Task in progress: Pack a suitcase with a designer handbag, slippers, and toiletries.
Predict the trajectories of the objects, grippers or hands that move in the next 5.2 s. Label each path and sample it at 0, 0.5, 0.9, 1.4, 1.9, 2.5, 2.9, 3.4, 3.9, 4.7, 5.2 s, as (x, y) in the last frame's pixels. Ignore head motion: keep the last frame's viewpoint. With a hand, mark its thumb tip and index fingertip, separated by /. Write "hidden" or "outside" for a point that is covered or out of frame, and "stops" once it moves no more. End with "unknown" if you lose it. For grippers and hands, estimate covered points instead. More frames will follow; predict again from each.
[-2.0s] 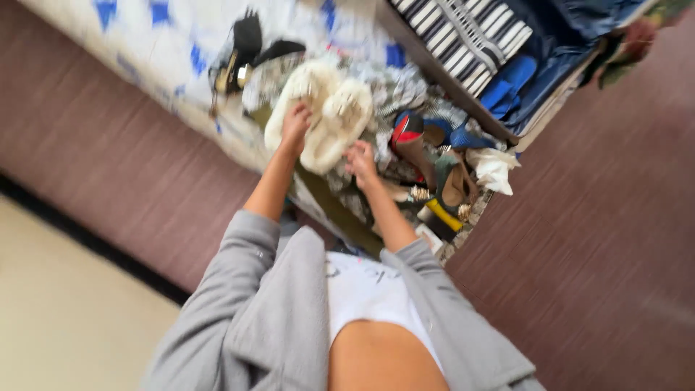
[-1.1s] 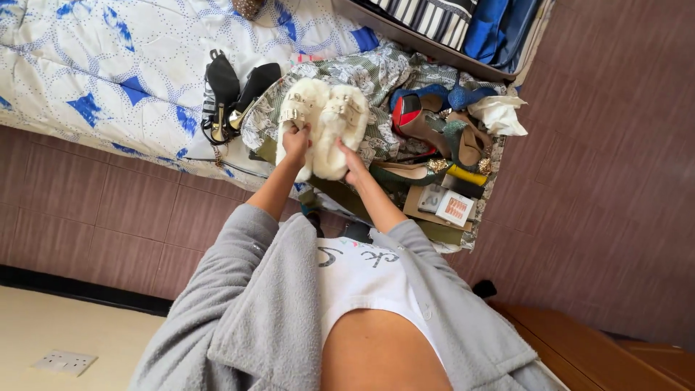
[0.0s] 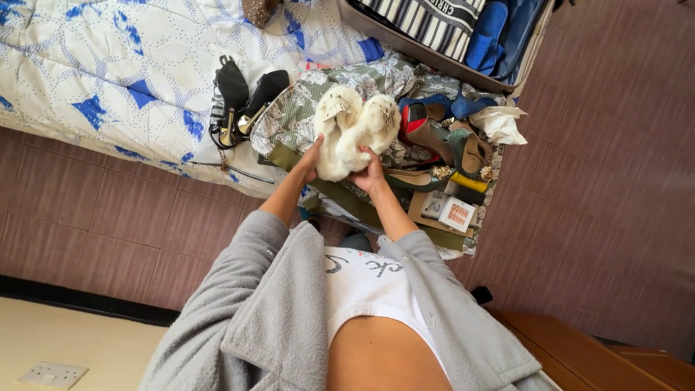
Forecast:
white fluffy slipper with buckles: (332, 128) (338, 127) (337, 127) (366, 132) (493, 178) (650, 248) (684, 214) outside outside outside outside
white fluffy slipper with buckles: (368, 133) (372, 132) (372, 130) (396, 136) (508, 173) (663, 256) outside outside outside outside outside
small clear plastic bag: hidden hidden hidden hidden hidden (584, 209) (568, 171) (639, 172) (624, 103) (553, 37) (512, 42)
left hand: (322, 135)/(334, 143) (324, 134)/(327, 136) (317, 135)/(333, 138) (352, 152)/(345, 142) (447, 180)/(442, 163) (579, 200)/(574, 192) (571, 152)/(561, 152) (670, 159)/(634, 139) (635, 80)/(621, 74) (555, 15)/(531, 20) (505, 25)/(481, 30)
right hand: (362, 145)/(351, 140) (364, 144)/(353, 140) (362, 142)/(351, 138) (379, 168)/(369, 157) (468, 204)/(458, 192) (596, 261)/(583, 240) (626, 229)/(612, 211) (671, 189)/(643, 168) (681, 98)/(646, 90) (611, 6)/(578, 1) outside/(524, 9)

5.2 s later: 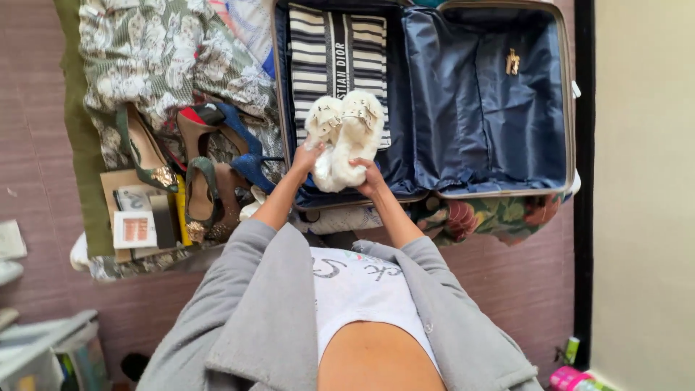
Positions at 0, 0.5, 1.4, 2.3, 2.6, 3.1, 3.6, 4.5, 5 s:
small clear plastic bag: (323, 165) (320, 173) (331, 163) (375, 140) (371, 138) (371, 140) (357, 161) (341, 155) (304, 170)
left hand: (325, 144)/(317, 131) (320, 154)/(308, 148) (339, 130)/(339, 140) (332, 111)/(339, 114) (323, 108)/(331, 106) (319, 107)/(324, 113) (352, 158)/(361, 129) (348, 153)/(344, 147) (289, 142)/(298, 155)
right hand: (351, 159)/(343, 150) (348, 169)/(346, 166) (330, 165)/(337, 147) (424, 149)/(420, 147) (426, 148)/(421, 148) (426, 153)/(421, 155) (388, 150)/(380, 148) (346, 159)/(344, 154) (361, 161)/(364, 157)

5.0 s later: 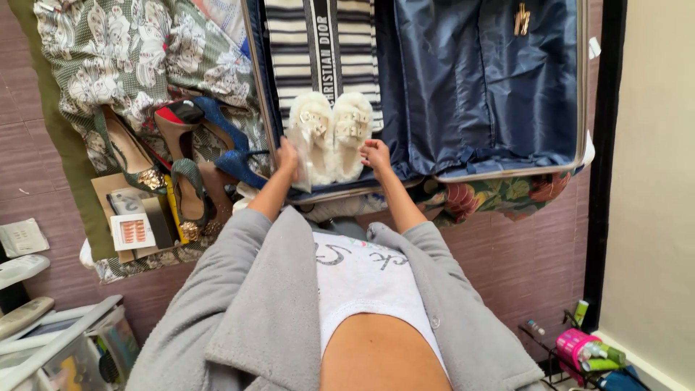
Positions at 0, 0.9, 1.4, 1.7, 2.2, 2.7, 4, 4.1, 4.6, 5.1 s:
white fluffy slipper with buckles: (313, 133) (331, 108) (334, 110) stops
white fluffy slipper with buckles: (350, 135) (363, 123) (356, 147) (363, 139) (363, 139) (363, 139) (363, 139) (363, 139) (365, 144) (348, 156)
small clear plastic bag: (301, 157) (309, 153) (324, 133) (334, 119) (336, 140) (338, 152) (258, 114) (252, 111) stops
left hand: (282, 131)/(294, 142) (325, 131)/(319, 111) (330, 112)/(318, 97) (324, 85)/(324, 106) (335, 130)/(342, 125) (339, 144)/(339, 141) (288, 115)/(254, 99) (302, 123)/(287, 99) (335, 165)/(339, 147) (326, 157)/(321, 151)
right hand: (360, 144)/(363, 140) (356, 140)/(352, 137) (355, 154)/(362, 155) (338, 131)/(336, 117) (354, 132)/(354, 124) (355, 143)/(348, 137) (364, 149)/(364, 146) (366, 150)/(366, 148) (361, 153)/(388, 133) (361, 161)/(373, 149)

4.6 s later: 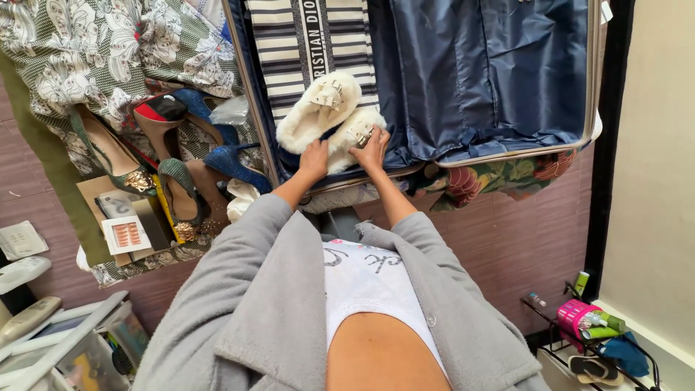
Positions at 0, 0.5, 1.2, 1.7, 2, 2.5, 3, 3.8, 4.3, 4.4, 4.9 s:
white fluffy slipper with buckles: (351, 140) (333, 153) (333, 158) (326, 159) (324, 158) (319, 157) (325, 153) (322, 154) (317, 155) (316, 154) (323, 154)
left hand: (323, 161)/(326, 142) (313, 153)/(308, 146) (298, 126)/(280, 120) (293, 126)/(282, 113) (291, 126)/(280, 109) (286, 144)/(278, 114) (316, 178)/(316, 131) (304, 160)/(314, 138) (304, 165)/(303, 113) stops
right hand: (349, 147)/(375, 124) (349, 155)/(361, 141) (352, 161)/(357, 147) (340, 160)/(350, 151) (344, 159)/(346, 154) (331, 155)/(334, 150) (340, 121)/(353, 108) (339, 127)/(343, 114) (332, 136)/(340, 125) (334, 140)/(343, 125) (338, 112)/(352, 102)

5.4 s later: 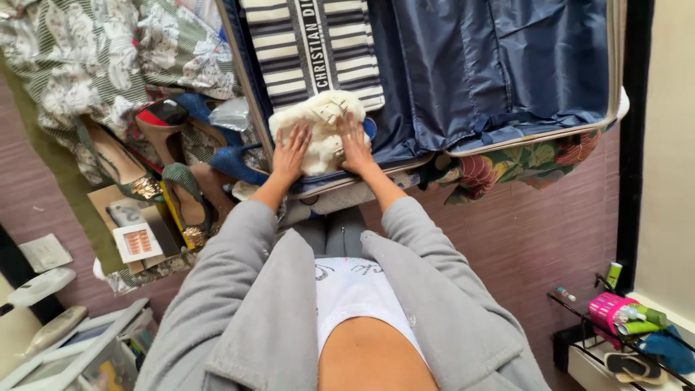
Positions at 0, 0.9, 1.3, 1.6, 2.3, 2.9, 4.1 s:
left hand: (303, 166)/(312, 130) (306, 169)/(326, 120) (316, 152)/(297, 123) (344, 110)/(336, 87) (537, 124)/(534, 122) outside (621, 48)/(627, 22)
right hand: (341, 166)/(337, 114) (341, 164)/(337, 117) (345, 154)/(360, 124) (389, 136)/(404, 110) (592, 169)/(585, 156) outside outside

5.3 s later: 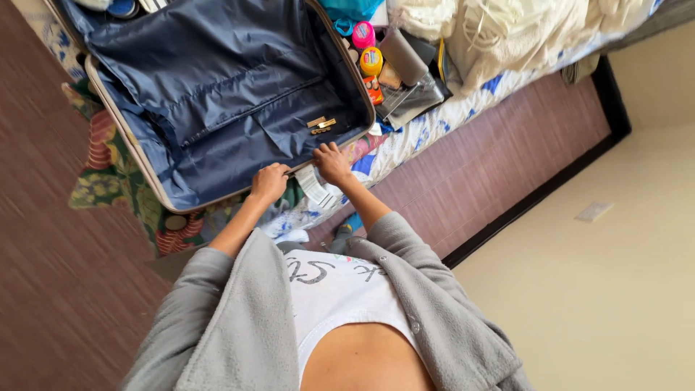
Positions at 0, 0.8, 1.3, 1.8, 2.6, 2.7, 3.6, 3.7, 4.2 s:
yellow gum jar: (371, 61) (371, 61) (371, 61) (372, 70) (391, 43) (394, 35) (380, 62) (375, 57) (338, 57)
left hand: (287, 175)/(289, 170) (348, 139)/(338, 128) (328, 80)/(330, 78) (325, 89)/(327, 87) (322, 84)/(324, 84) (314, 78)/(320, 78) (388, 78)/(372, 56) (384, 71)/(368, 51) (319, 50)/(330, 55)
right hand: (315, 161)/(315, 155) (358, 145)/(350, 137) (380, 81)/(377, 75) (376, 93)/(359, 66) (390, 37)/(396, 43) (401, 26)/(397, 38) (371, 64)/(376, 67) (370, 60)/(373, 64) (372, 53)/(362, 39)

